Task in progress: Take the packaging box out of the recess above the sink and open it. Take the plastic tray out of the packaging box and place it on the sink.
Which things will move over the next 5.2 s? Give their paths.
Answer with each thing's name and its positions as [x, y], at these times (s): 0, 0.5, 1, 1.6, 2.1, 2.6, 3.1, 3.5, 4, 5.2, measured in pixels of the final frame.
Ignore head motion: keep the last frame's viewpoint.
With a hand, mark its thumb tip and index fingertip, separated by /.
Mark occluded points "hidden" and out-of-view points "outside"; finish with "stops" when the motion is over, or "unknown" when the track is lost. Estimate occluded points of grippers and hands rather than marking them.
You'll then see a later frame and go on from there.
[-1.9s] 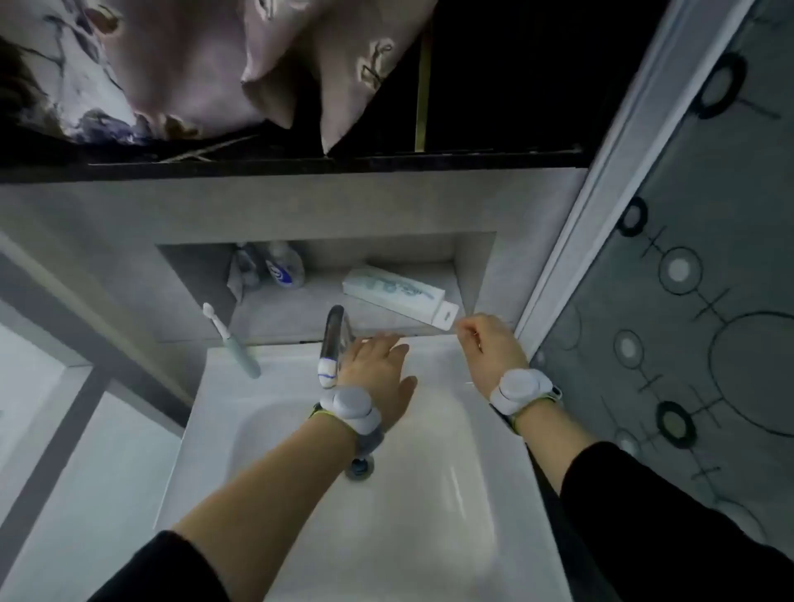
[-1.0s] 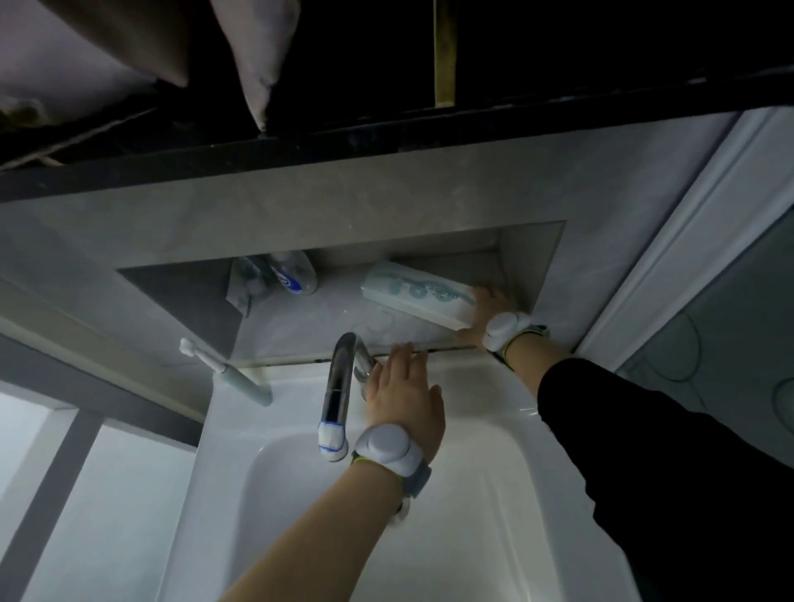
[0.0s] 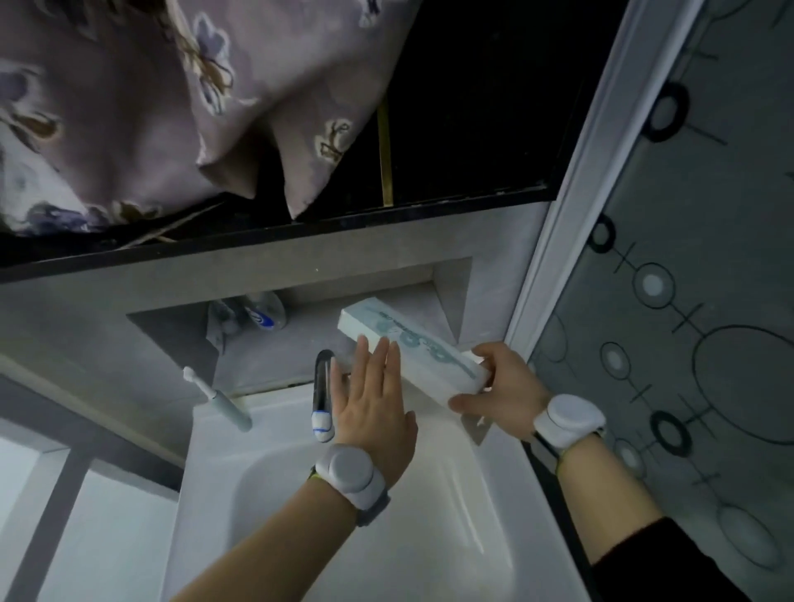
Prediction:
white and teal packaging box: [413, 351] [319, 438] [280, 522] [278, 557] [280, 569] [271, 577] [262, 575] [271, 558] [274, 550] [237, 553]
white plastic tray: hidden hidden hidden hidden hidden hidden hidden hidden [398, 485] [384, 474]
left hand: [412, 401]/[389, 335] [362, 473]/[349, 378] [316, 565]/[308, 464] [321, 590]/[299, 500] outside/[300, 511] outside/[293, 514] [325, 597]/[283, 512] [315, 595]/[284, 501] [302, 591]/[280, 499] [268, 579]/[252, 497]
right hand: [447, 404]/[472, 349] [387, 489]/[394, 396] [343, 547]/[342, 445] [359, 510]/[365, 520] [354, 518]/[378, 530] [358, 524]/[361, 545] [343, 530]/[365, 521] [369, 519]/[354, 520] [393, 487]/[389, 485] [420, 487]/[378, 434]

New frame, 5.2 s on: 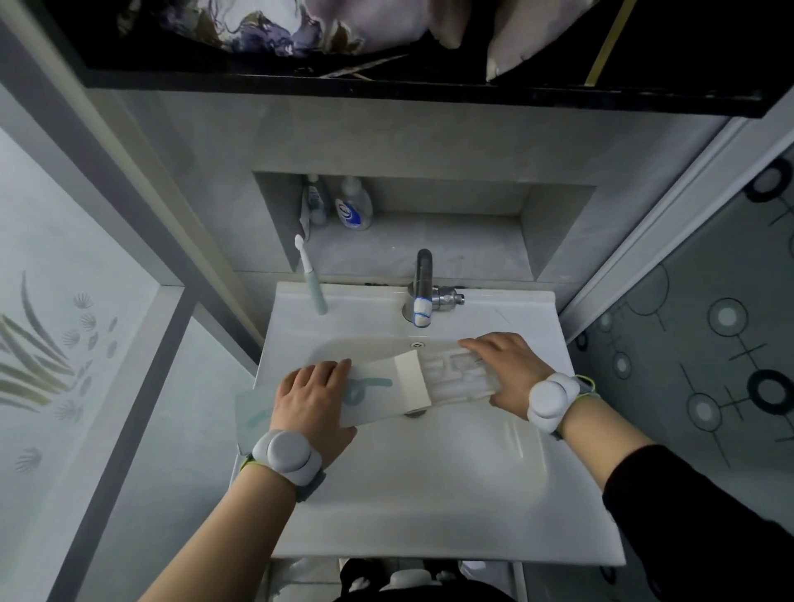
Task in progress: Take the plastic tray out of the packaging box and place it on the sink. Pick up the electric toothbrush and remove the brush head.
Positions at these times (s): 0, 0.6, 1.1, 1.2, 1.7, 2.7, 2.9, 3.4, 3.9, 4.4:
white and teal packaging box: [333, 398] [281, 399] [272, 410] [272, 412] [270, 428] stops
white plastic tray: [449, 376] [428, 369] [404, 388] [408, 391] [476, 384] [542, 350] [544, 348] [555, 354] stops
left hand: [355, 425]/[347, 359] [300, 423]/[274, 396] [303, 427]/[257, 395] [306, 428]/[255, 393] [369, 392]/[337, 346] [409, 393]/[400, 388] [414, 386]/[405, 380] [361, 343]/[353, 340] [326, 292]/[301, 270] [333, 282]/[329, 283]
right hand: [494, 389]/[462, 337] [475, 396]/[465, 347] [447, 425]/[442, 370] [449, 430]/[446, 374] [513, 432]/[516, 377] [536, 392]/[577, 369] [534, 372]/[579, 348] [468, 281]/[462, 280] [375, 276]/[373, 275] [372, 291]/[369, 288]

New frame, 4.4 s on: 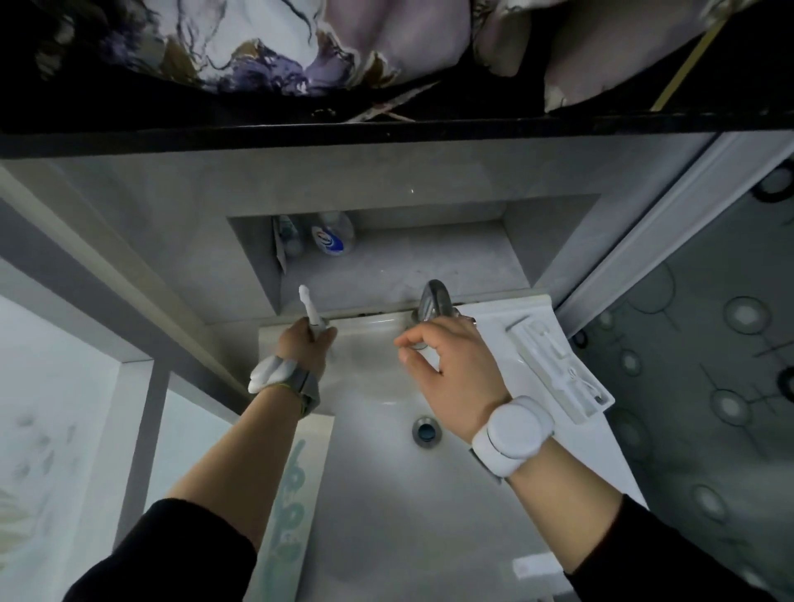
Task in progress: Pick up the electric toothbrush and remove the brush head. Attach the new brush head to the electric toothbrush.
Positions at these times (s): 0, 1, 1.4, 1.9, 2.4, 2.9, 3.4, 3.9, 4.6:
mint electric toothbrush handle: [319, 333] [478, 406] [507, 414] [513, 458] [493, 406] [508, 403] [500, 388] [508, 366] [505, 368]
white brush head: [309, 304] [574, 348] [606, 353] [624, 350] [572, 348] [583, 348] [600, 306] [562, 344] hidden
left hand: [333, 326]/[327, 326] [501, 433]/[476, 405] [528, 442]/[514, 441] [536, 442]/[565, 456] [506, 423]/[500, 433] [512, 416]/[522, 428] [506, 392]/[516, 406] [515, 370]/[519, 384] [510, 373]/[514, 386]
right hand: [406, 350]/[399, 346] [510, 339]/[532, 385] [530, 342]/[575, 392] [537, 336]/[563, 394] [522, 348]/[540, 377] [537, 352]/[539, 371] [578, 325]/[573, 333] [558, 357]/[561, 358] [561, 341]/[569, 339]

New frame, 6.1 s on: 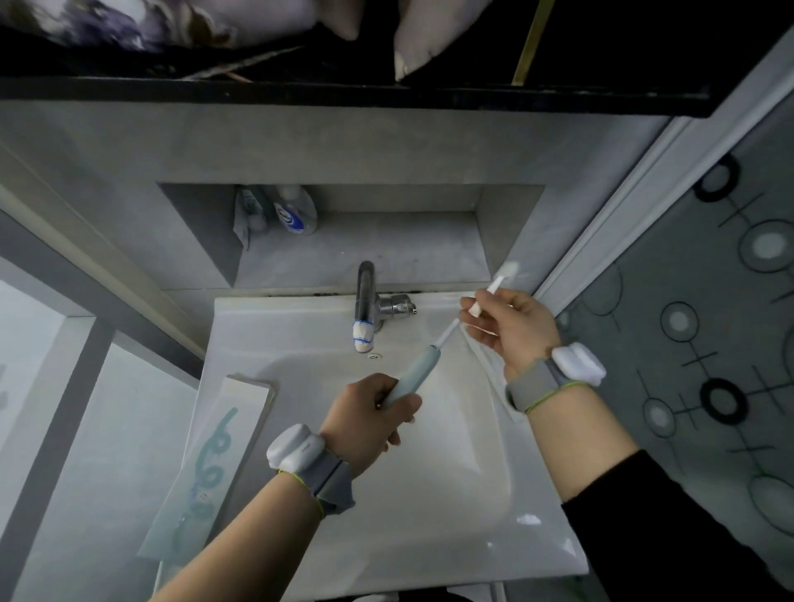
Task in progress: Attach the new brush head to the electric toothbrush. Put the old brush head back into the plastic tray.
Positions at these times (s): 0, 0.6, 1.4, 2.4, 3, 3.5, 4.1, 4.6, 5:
mint electric toothbrush handle: [411, 379] [398, 385] [412, 377] [411, 386] [407, 391] [380, 396] [376, 410] [365, 401] [319, 374]
white brush head: [491, 290] [438, 319] [465, 319] [466, 330] [465, 330] [417, 360] [414, 378] [405, 369] [342, 322]
small clear brush cap: [509, 271] [456, 294] [483, 296] [484, 306] [483, 304] [440, 335] [438, 353] [454, 333] [437, 331]
left hand: [415, 395]/[410, 400] [416, 410]/[389, 397] [426, 411]/[400, 396] [411, 411]/[409, 417] [409, 417]/[410, 419] [398, 412]/[396, 402] [394, 390]/[406, 404] [377, 388]/[384, 406] [331, 356]/[339, 358]
right hand: [477, 292]/[475, 294] [421, 319]/[433, 338] [444, 320]/[450, 338] [445, 330]/[451, 348] [440, 335]/[445, 356] [419, 345]/[439, 326] [423, 350]/[428, 336] [442, 328]/[446, 312] [436, 326]/[436, 311]

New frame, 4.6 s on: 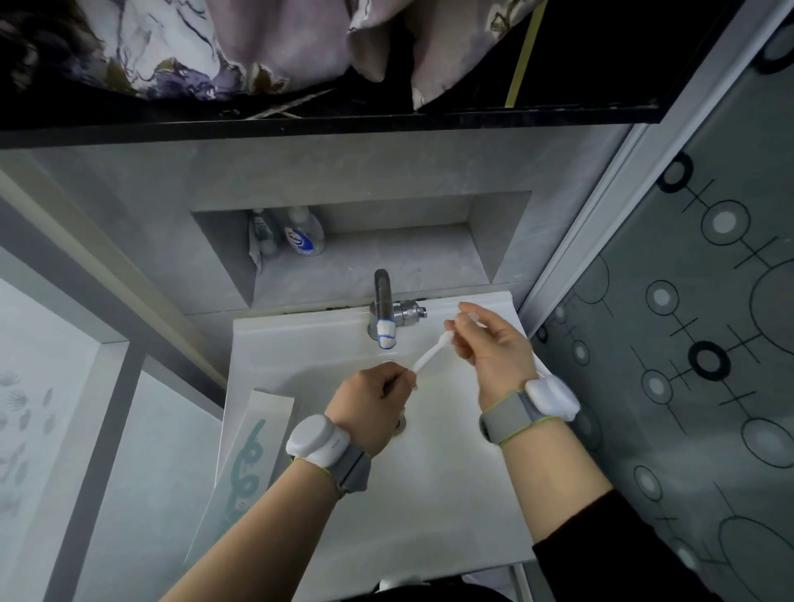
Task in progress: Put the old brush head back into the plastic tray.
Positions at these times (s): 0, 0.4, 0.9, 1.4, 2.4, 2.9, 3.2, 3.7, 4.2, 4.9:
mint electric toothbrush handle: [395, 391] [351, 369] [284, 334] [285, 327] stops
white brush head: [432, 353] [372, 316] [267, 295] [268, 284] [268, 293] stops
small clear brush cap: [469, 321] [454, 321] [430, 315] [422, 331] [422, 344] [481, 352] [520, 351] [545, 346] [538, 354] [551, 356]
left hand: [407, 374]/[414, 391] [363, 350]/[370, 351] [282, 307]/[284, 304] [280, 297]/[280, 297] [285, 311]/[268, 300] [363, 389]/[334, 363] [450, 382]/[437, 360] [500, 346]/[476, 324] [503, 350]/[473, 319] [502, 339]/[505, 331]
right hand: [459, 317]/[460, 304] [453, 316]/[450, 304] [416, 319]/[419, 299] [413, 333]/[412, 310] [413, 344]/[411, 322] [473, 352]/[468, 331] [513, 352]/[506, 334] [545, 348]/[536, 332] [540, 358]/[532, 342] [548, 359]/[542, 343]

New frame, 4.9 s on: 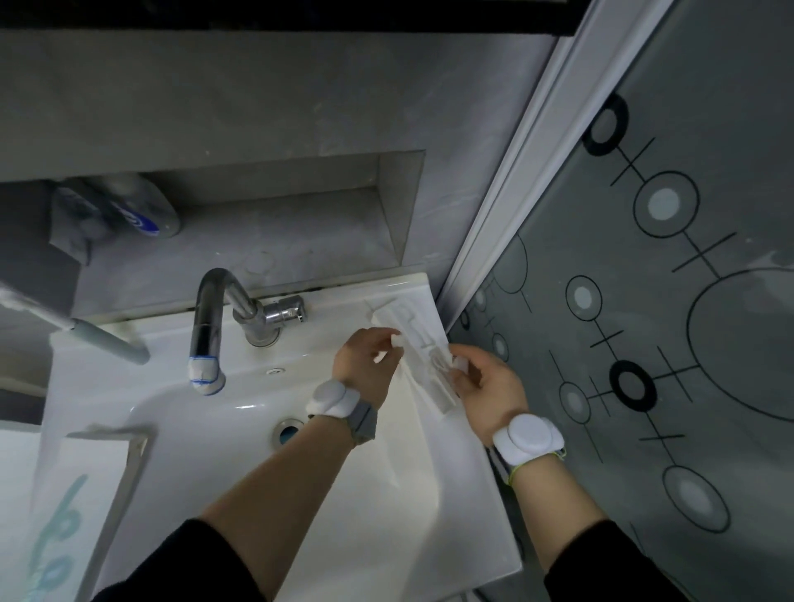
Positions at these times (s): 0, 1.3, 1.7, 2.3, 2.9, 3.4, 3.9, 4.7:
white brush head: [398, 341] [295, 446] [281, 463] [273, 475] [283, 403] [404, 357] [421, 333] hidden
small clear brush cap: [458, 365] [323, 416] [301, 442] [288, 467] [258, 372] [388, 333] [405, 314] hidden
left hand: [401, 345]/[403, 336] [259, 484]/[284, 479] [253, 488]/[272, 482] [259, 478]/[276, 476] [288, 409]/[307, 402] [329, 385]/[337, 367] [305, 371]/[320, 359] [290, 409]/[304, 397]
right hand: [454, 370]/[449, 348] [328, 424]/[317, 394] [303, 447]/[288, 425] [299, 457]/[278, 446] [328, 440]/[315, 442] [412, 362]/[411, 376] [427, 331]/[434, 347] [377, 362]/[380, 350]

